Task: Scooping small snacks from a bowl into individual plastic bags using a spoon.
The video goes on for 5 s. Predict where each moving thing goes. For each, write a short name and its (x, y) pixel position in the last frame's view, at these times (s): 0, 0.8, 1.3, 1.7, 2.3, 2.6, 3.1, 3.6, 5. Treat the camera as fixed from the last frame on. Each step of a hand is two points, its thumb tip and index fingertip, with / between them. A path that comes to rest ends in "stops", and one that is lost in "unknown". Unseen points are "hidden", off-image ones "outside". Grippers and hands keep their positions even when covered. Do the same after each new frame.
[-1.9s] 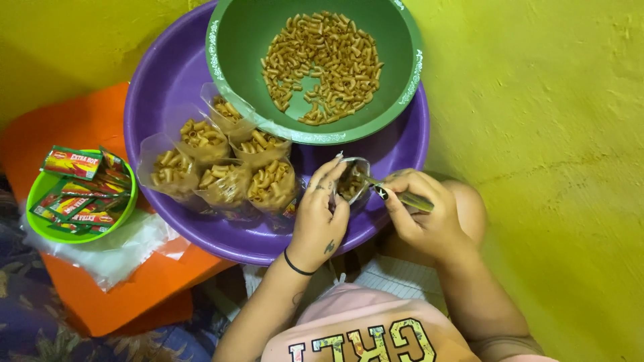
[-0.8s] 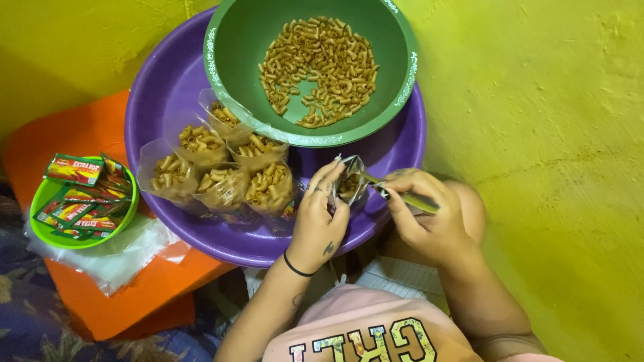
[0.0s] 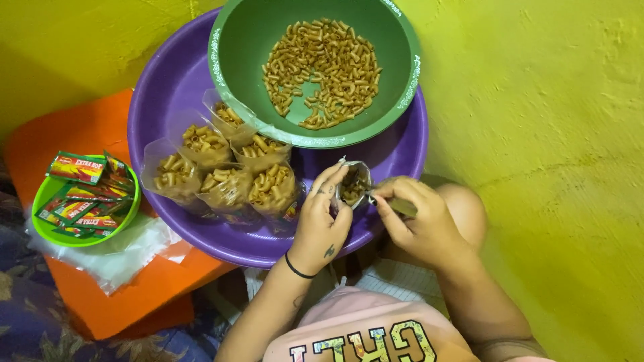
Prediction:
metal spoon: (382, 196) (391, 191) (357, 74) (334, 67) (327, 58) (346, 43) (400, 87) (397, 128) (391, 193)
right hand: (375, 197)/(376, 200) (391, 194)/(391, 196) (389, 55)/(382, 53) (354, 48)/(349, 49) (342, 43)/(336, 50) (362, 31)/(356, 32) (426, 65)/(415, 65) (411, 110)/(404, 114) (389, 198)/(386, 196)

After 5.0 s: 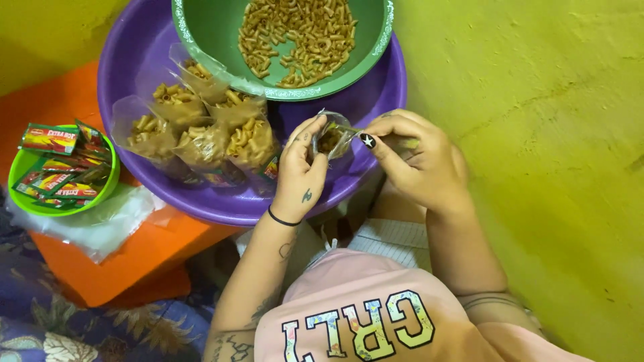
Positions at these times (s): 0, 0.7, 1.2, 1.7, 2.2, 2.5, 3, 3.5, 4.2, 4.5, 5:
metal spoon: (370, 137) (367, 135) (368, 141) (361, 139) (356, 123) (349, 118) (346, 116) (342, 128) (347, 132) (345, 131) (377, 94)
clear plastic snack bag: (333, 140) (336, 135) (335, 137) (338, 139) (329, 134) (325, 133) stops
left hand: (318, 157)/(326, 115) (319, 156)/(328, 115) (319, 157)/(328, 114) (323, 158)/(331, 116) (317, 156)/(319, 113) (315, 155)/(316, 109) (316, 154)/(314, 109) (315, 154)/(314, 109) (315, 153)/(314, 109) (314, 152)/(314, 107) (312, 156)/(311, 114)
right hand: (369, 142)/(365, 140) (370, 133)/(367, 139) (367, 141)/(369, 147) (366, 142)/(367, 145) (353, 122)/(354, 134) (350, 118)/(354, 127) (348, 119)/(353, 125) (346, 133)/(350, 140) (347, 130)/(353, 142) (348, 127)/(354, 140) (399, 91)/(403, 86)

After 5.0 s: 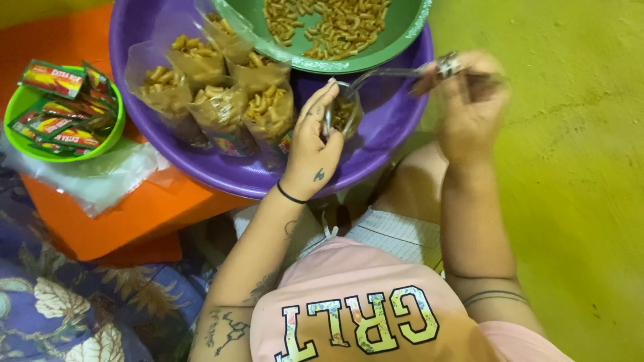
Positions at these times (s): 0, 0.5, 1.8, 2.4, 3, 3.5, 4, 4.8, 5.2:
metal spoon: (415, 73) (365, 5) outside outside (415, 59) (398, 76) (385, 97) (385, 103) (385, 107)
right hand: (438, 72)/(443, 67) outside outside outside (450, 31)/(441, 32) (422, 65)/(413, 62) (390, 101)/(389, 103) (390, 103)/(389, 111) (391, 105)/(391, 120)

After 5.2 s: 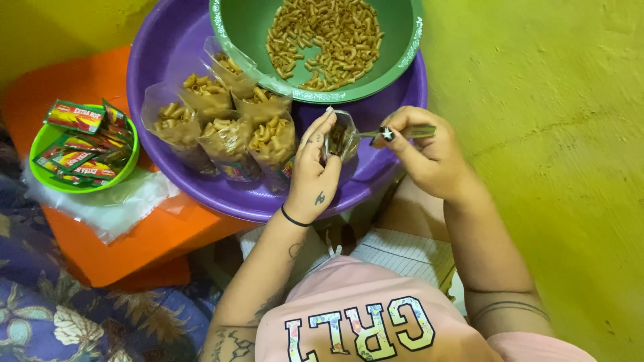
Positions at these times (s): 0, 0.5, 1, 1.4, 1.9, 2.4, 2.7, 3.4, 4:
metal spoon: (380, 134) (365, 131) (380, 126) (378, 124) (368, 126) (373, 127) (425, 40) (359, 9) (363, 3)
right hand: (386, 132)/(386, 146) (371, 130)/(372, 139) (383, 124)/(384, 136) (380, 122)/(383, 134) (368, 123)/(370, 135) (380, 121)/(379, 129) (467, 16)/(443, 21) (383, 4)/(373, 7) (386, 1)/outside

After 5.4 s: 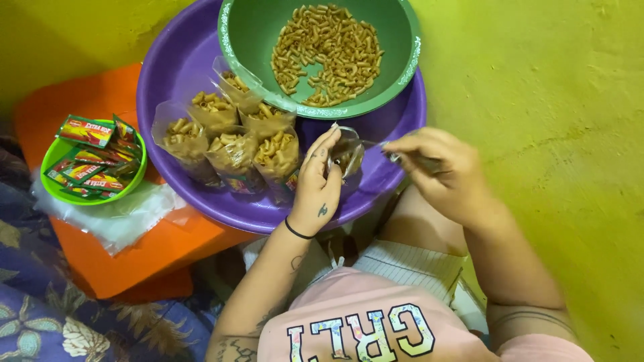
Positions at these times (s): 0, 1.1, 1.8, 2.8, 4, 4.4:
metal spoon: (382, 148) (374, 149) (369, 151) (391, 149) (365, 156) (373, 155)
right hand: (399, 153)/(388, 147) (383, 151)/(381, 157) (377, 153)/(377, 160) (396, 148)/(399, 161) (374, 163)/(377, 167) (383, 156)/(383, 165)

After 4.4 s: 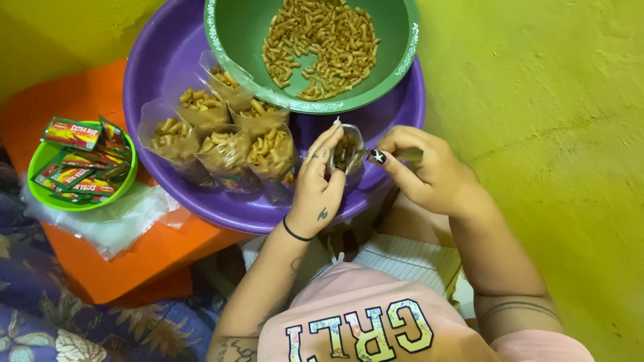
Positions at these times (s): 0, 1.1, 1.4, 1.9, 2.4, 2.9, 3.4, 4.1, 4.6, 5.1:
metal spoon: (372, 154) (381, 157) (375, 158) (378, 164) (384, 157) (378, 160) (382, 152) (345, 34) (346, 25) (360, 10)
right hand: (383, 155)/(383, 164) (389, 157)/(390, 169) (380, 162)/(379, 166) (378, 170)/(378, 168) (384, 163)/(380, 160) (388, 167)/(388, 169) (392, 158)/(387, 162) (375, 11)/(367, 16) (371, 12)/(370, 11) (384, 5)/outside

